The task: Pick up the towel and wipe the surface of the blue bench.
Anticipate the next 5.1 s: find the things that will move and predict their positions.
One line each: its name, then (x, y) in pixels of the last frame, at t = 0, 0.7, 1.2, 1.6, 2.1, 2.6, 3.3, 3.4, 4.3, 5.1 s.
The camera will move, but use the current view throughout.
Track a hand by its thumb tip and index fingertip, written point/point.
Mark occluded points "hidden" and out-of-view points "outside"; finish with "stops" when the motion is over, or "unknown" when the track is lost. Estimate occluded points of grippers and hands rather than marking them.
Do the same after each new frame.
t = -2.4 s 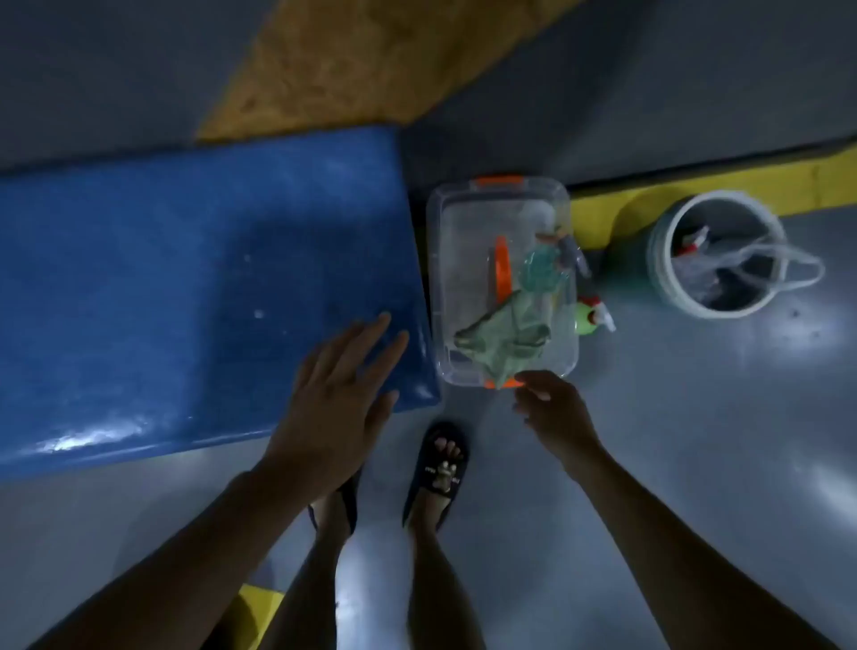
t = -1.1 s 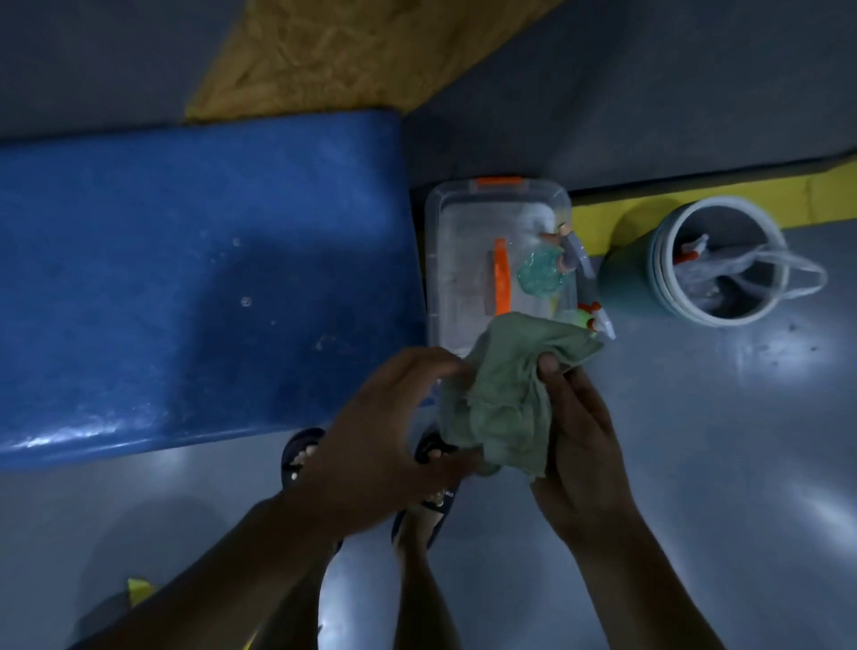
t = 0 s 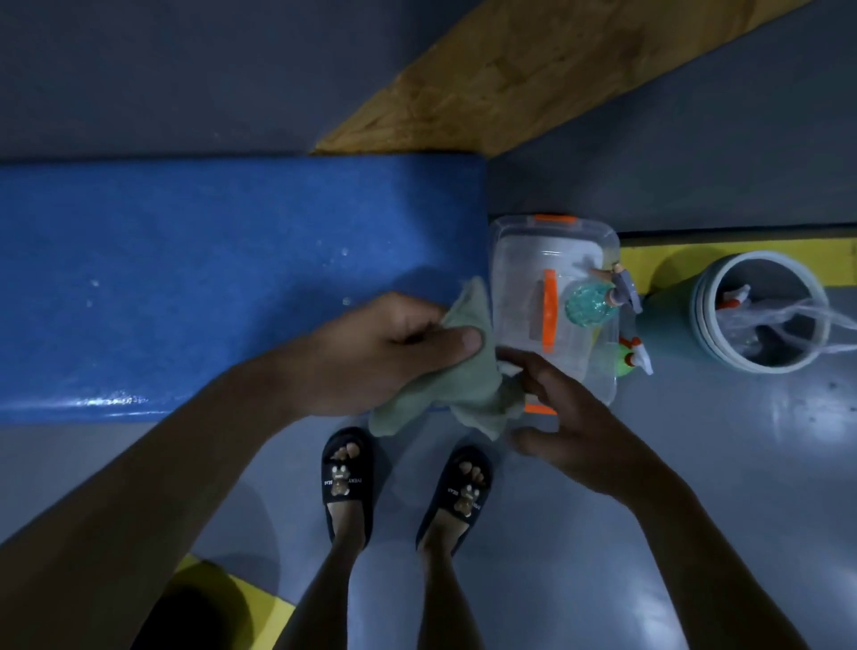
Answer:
light green towel: (462, 378) (448, 369) (441, 373) (438, 395) (455, 403) (478, 418) (522, 352) (505, 342) (352, 338) (485, 342)
left hand: (480, 334)/(459, 375) (372, 330)/(429, 365) (397, 374)/(401, 362) (416, 394)/(418, 354) (400, 401)/(404, 335) (428, 435)/(429, 447) (286, 393)/(285, 343) (266, 401)/(259, 335) (263, 386)/(254, 327) (263, 394)/(255, 330)
right hand: (500, 437)/(486, 361) (475, 339)/(457, 310) (486, 357)/(502, 309) (458, 408)/(464, 386) (509, 422)/(503, 405) (548, 378)/(479, 381) (506, 362)/(528, 347) (489, 353)/(514, 346) (359, 376)/(356, 338) (490, 377)/(492, 325)

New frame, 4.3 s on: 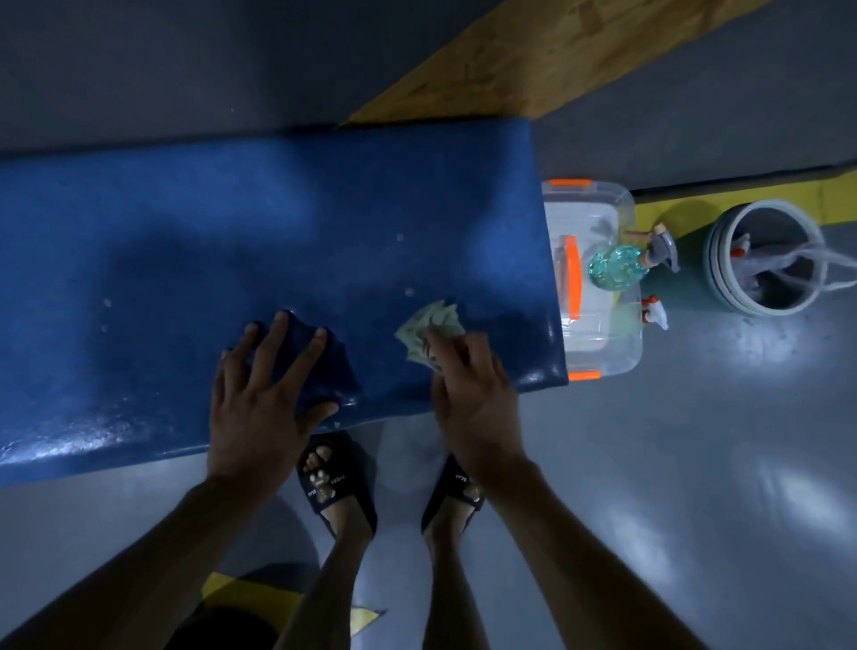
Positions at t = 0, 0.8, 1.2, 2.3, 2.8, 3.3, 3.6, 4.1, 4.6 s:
light green towel: (428, 332) (556, 319) (421, 370) (421, 319) (522, 310) (429, 344) (465, 277) (529, 252) (476, 254)
right hand: (443, 372)/(432, 332) (570, 355)/(568, 301) (434, 417)/(428, 358) (417, 360)/(426, 305) (529, 343)/(546, 290) (461, 368)/(439, 321) (458, 307)/(477, 277) (540, 265)/(549, 233) (487, 255)/(479, 218)

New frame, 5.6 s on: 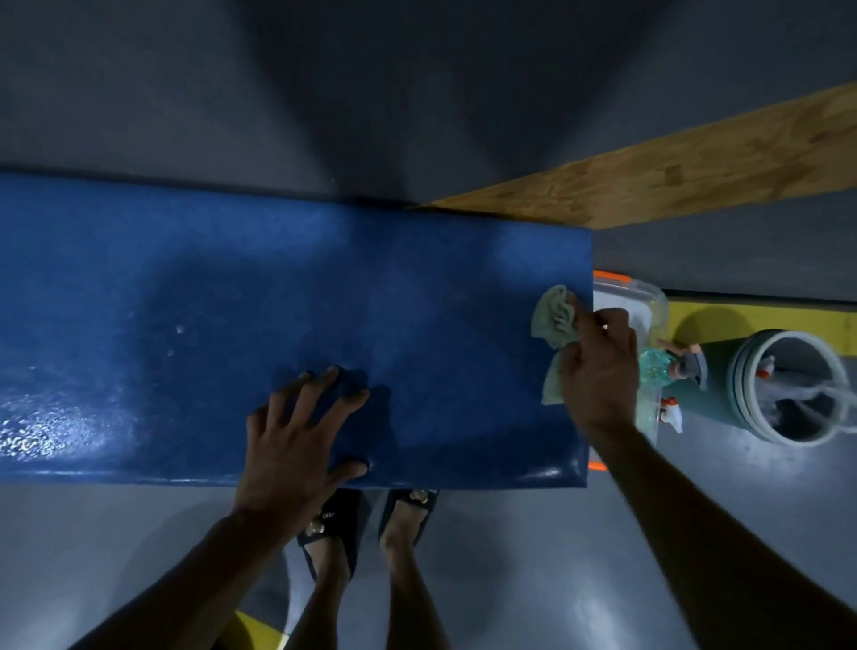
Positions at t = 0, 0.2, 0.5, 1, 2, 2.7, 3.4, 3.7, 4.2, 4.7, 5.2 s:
light green towel: (556, 328) (442, 334) (521, 327) (392, 286) (573, 234) (570, 242) (462, 224) (267, 228) (244, 208) (415, 246) (421, 279)
left hand: (365, 476)/(356, 395) (360, 465)/(357, 390) (346, 417)/(345, 322) (347, 420)/(348, 326) (348, 419)/(347, 330) (349, 420)/(346, 328) (206, 356)/(205, 302) (206, 364)/(206, 302) (210, 372)/(208, 304) (212, 369)/(207, 300) (199, 369)/(204, 302)
right hand: (579, 346)/(578, 300) (454, 377)/(459, 323) (549, 353)/(543, 303) (427, 307)/(403, 265) (584, 252)/(592, 242) (577, 254)/(597, 247) (468, 234)/(487, 222) (306, 250)/(289, 218) (262, 255)/(267, 216) (405, 284)/(432, 251) (427, 298)/(442, 275)

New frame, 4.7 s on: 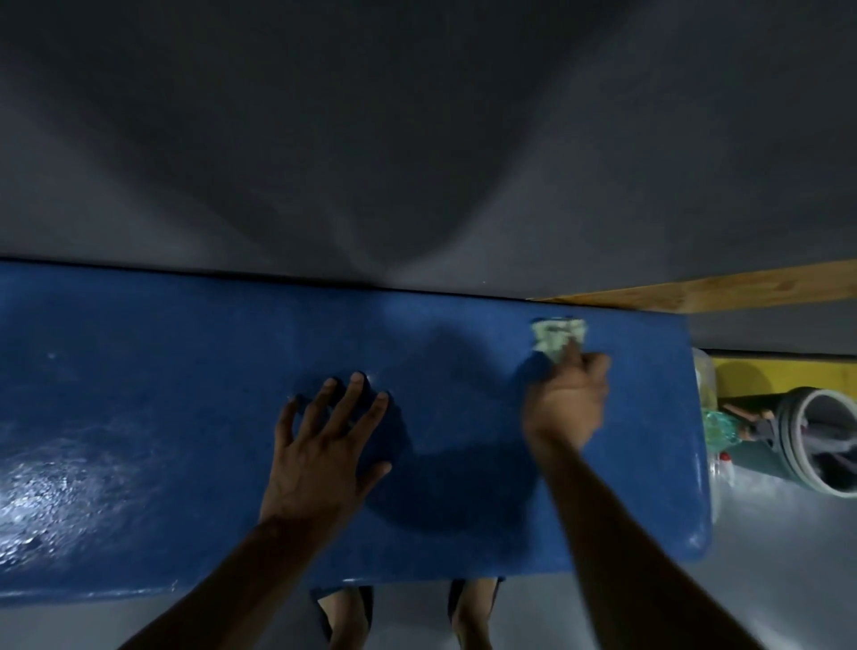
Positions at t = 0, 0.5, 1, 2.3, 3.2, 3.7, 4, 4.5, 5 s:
light green towel: (557, 339) (570, 371) (497, 384) (599, 437) (500, 486) (644, 494) (413, 540) (539, 486) (618, 532)
left hand: (385, 464)/(376, 395) (382, 466)/(373, 398) (382, 467)/(374, 397) (386, 461)/(381, 393) (361, 521)/(368, 456) (372, 523)/(377, 445) (364, 530)/(373, 453) (371, 520)/(378, 446) (369, 519)/(376, 446)
right hand: (552, 374)/(571, 343) (585, 391)/(586, 366) (526, 399)/(517, 369) (613, 457)/(614, 431) (509, 541)/(520, 483) (661, 528)/(658, 498) (436, 589)/(420, 530) (559, 539)/(566, 485) (632, 568)/(639, 525)

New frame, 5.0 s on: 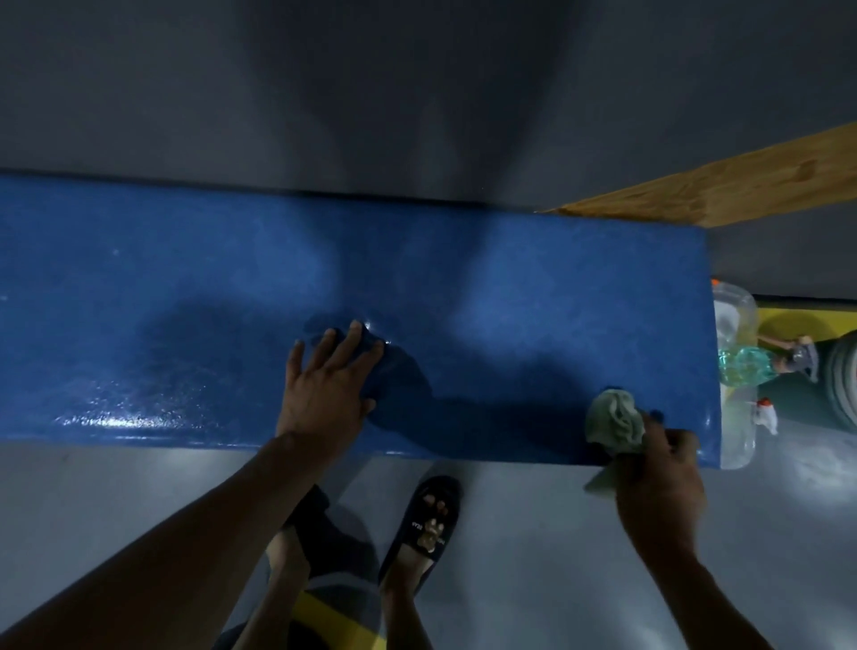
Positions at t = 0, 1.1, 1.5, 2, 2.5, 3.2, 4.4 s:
light green towel: (613, 426) (291, 412) (400, 384) (387, 393) (173, 395) (189, 318) (271, 248)
left hand: (371, 397)/(378, 332) (223, 404)/(249, 361) (183, 391)/(213, 351) (136, 383)/(177, 336) (146, 384)/(177, 332) (141, 381)/(168, 330) (138, 352)/(170, 307)
right hand: (625, 459)/(635, 419) (310, 435)/(311, 416) (391, 419)/(411, 398) (388, 406)/(406, 394) (168, 434)/(173, 412) (200, 363)/(200, 332) (271, 274)/(282, 253)

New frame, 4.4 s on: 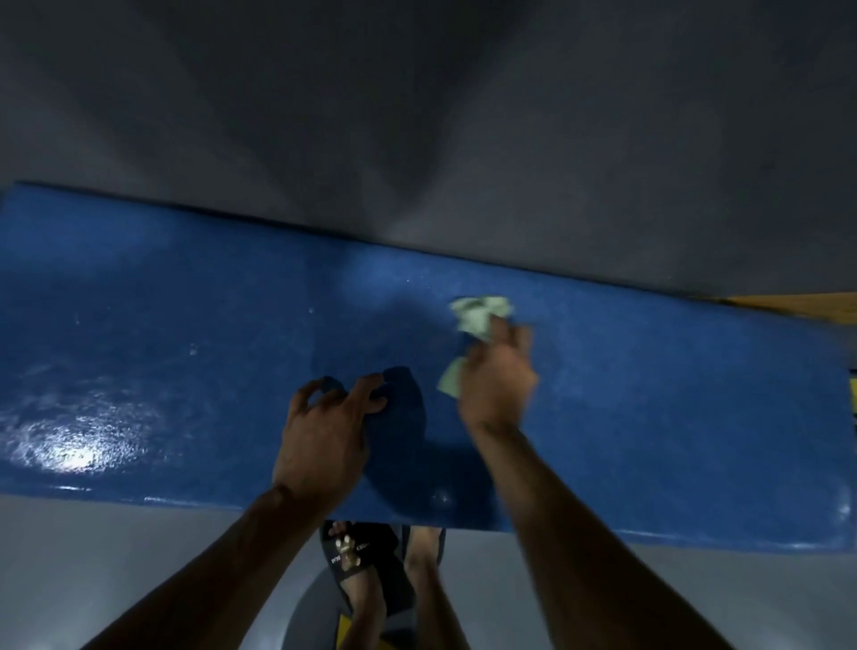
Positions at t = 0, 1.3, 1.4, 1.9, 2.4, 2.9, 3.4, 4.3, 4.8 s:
light green towel: (478, 323) (516, 281) (431, 276) (580, 298) (299, 259) (340, 254) (445, 314) (249, 351) (407, 388)
left hand: (353, 428)/(378, 379) (347, 421)/(381, 387) (347, 419)/(381, 391) (284, 392)/(313, 352) (177, 384)/(216, 334) (169, 381)/(213, 337) (161, 381)/(213, 336) (173, 386)/(202, 324) (173, 405)/(210, 331)
right hand: (482, 352)/(485, 328) (520, 306)/(525, 290) (433, 309)/(435, 282) (593, 306)/(603, 294) (319, 283)/(314, 269) (345, 277)/(357, 259) (446, 334)/(463, 316) (257, 393)/(265, 358) (400, 441)/(418, 403)

